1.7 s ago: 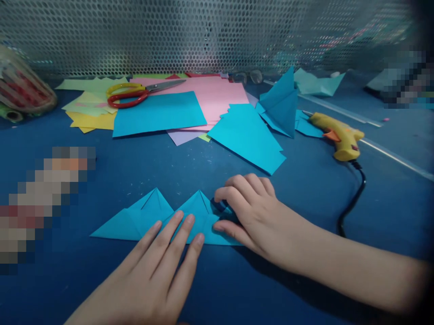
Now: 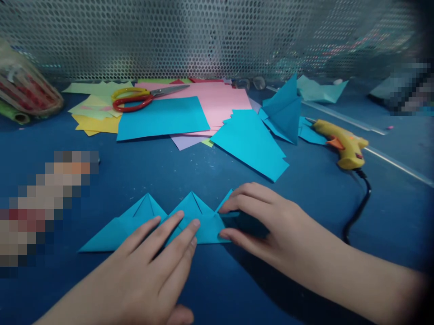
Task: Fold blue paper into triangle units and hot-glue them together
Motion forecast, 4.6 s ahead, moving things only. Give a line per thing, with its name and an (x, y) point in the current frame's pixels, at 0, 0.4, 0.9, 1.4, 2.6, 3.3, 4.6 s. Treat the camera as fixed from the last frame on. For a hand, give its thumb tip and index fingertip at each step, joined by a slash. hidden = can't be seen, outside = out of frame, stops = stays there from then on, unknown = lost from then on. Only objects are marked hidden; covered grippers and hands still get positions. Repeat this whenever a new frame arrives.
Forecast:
left hand: (199, 300)/(196, 250) (206, 271)/(213, 234) (205, 266)/(213, 231) (205, 270)/(216, 234) (217, 322)/(216, 244) outside/(225, 259) outside/(220, 237)
right hand: (226, 221)/(223, 218) (225, 210)/(214, 216) (225, 210)/(228, 227) (226, 212)/(230, 229) (216, 217)/(228, 224) (217, 206)/(224, 218) (224, 217)/(234, 228)

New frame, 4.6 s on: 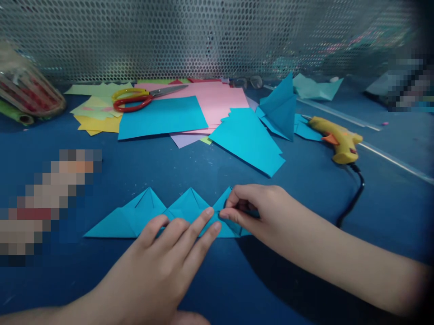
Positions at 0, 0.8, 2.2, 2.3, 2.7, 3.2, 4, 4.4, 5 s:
chain of blue paper triangles: (184, 215) (201, 186) (188, 191) (187, 193) (183, 191) (181, 185) (179, 190) stops
yellow hot glue gun: (337, 138) (337, 138) (361, 81) (325, 94) (301, 115) (284, 142) (258, 185) stops
right hand: (222, 210)/(231, 220) (232, 196)/(217, 202) (331, 121)/(333, 113) (314, 129)/(317, 119) (289, 150)/(292, 137) unknown

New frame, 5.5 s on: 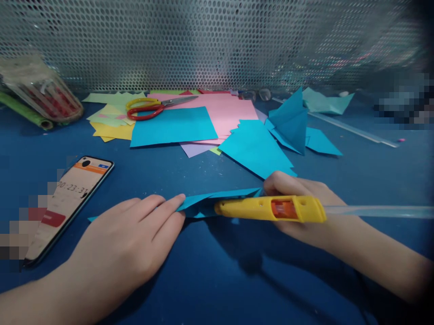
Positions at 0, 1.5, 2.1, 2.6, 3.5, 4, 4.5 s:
yellow hot glue gun: (275, 209) (278, 208) (283, 217) (286, 215) (303, 196) (323, 182) (318, 166)
right hand: (269, 206)/(273, 203) (277, 194)/(279, 203) (270, 195)/(274, 201) (271, 191)/(280, 199) (296, 184)/(296, 189) (308, 187)/(300, 178) (292, 174)/(307, 173)

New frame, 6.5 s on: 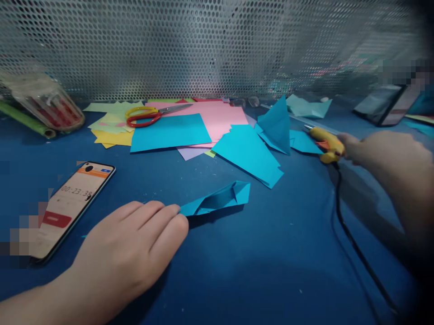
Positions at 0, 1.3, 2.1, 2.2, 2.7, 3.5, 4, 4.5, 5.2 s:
chain of blue paper triangles: (193, 208) (190, 227) (190, 228) (190, 228) (193, 219) (197, 225) (191, 226) (191, 230) (190, 232)
left hand: (177, 227)/(180, 230) (200, 295)/(213, 209) (189, 318)/(205, 227) (191, 317)/(206, 227) (186, 267)/(191, 199) (187, 243)/(199, 240) (188, 250)/(204, 236) (194, 265)/(210, 249) (191, 267)/(210, 253)

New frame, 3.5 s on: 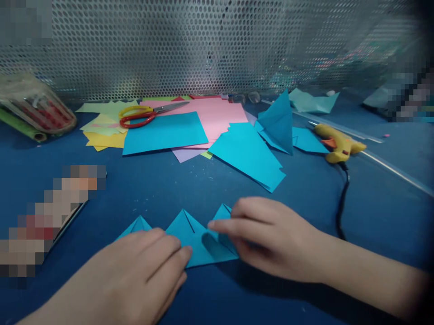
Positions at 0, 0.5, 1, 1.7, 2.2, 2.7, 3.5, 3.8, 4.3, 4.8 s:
chain of blue paper triangles: (186, 239) (183, 238) (183, 241) (182, 244) (180, 244) (182, 243) (190, 250) (170, 253) (159, 263) (137, 249)
folded blue paper triangle unit: (277, 123) (277, 123) (277, 123) (277, 123) (277, 123) (277, 123) (306, 96) (262, 144) (235, 187) (225, 183)
left hand: (173, 263)/(189, 255) (179, 265)/(197, 247) (184, 282)/(203, 262) (182, 283)/(204, 266) (178, 279)/(205, 263) (186, 283)/(203, 259) (180, 259)/(197, 247) (191, 271)/(203, 238) (182, 241)/(196, 248) (182, 243)/(196, 220)
right hand: (233, 226)/(210, 225) (224, 244)/(212, 246) (220, 246)/(202, 244) (218, 248)/(195, 235) (215, 251)/(193, 240) (245, 197)/(224, 203) (284, 132)/(300, 99) (267, 154)/(261, 138) (241, 186)/(227, 168) (236, 193)/(223, 178)

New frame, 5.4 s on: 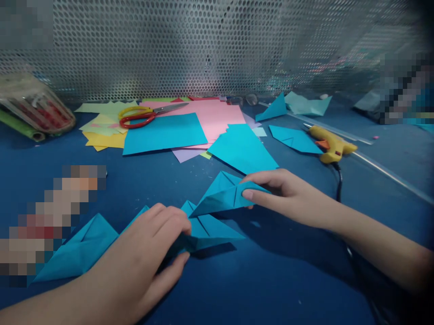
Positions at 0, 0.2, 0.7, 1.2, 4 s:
chain of blue paper triangles: (136, 237) (133, 234) (130, 243) (159, 210) (176, 182)
yellow hot glue gun: (333, 144) (333, 144) (333, 144) (333, 144) (274, 165)
folded blue paper triangle unit: (227, 194) (224, 204) (229, 218) (235, 217) (230, 256)
left hand: (180, 245)/(193, 239) (176, 244)/(201, 246) (185, 254)/(205, 258) (203, 257)/(216, 255) (211, 297)/(219, 278)
right hand: (237, 196)/(242, 200) (244, 207)/(220, 195) (232, 215)/(245, 227) (236, 211)/(222, 198) (255, 189)/(262, 183)

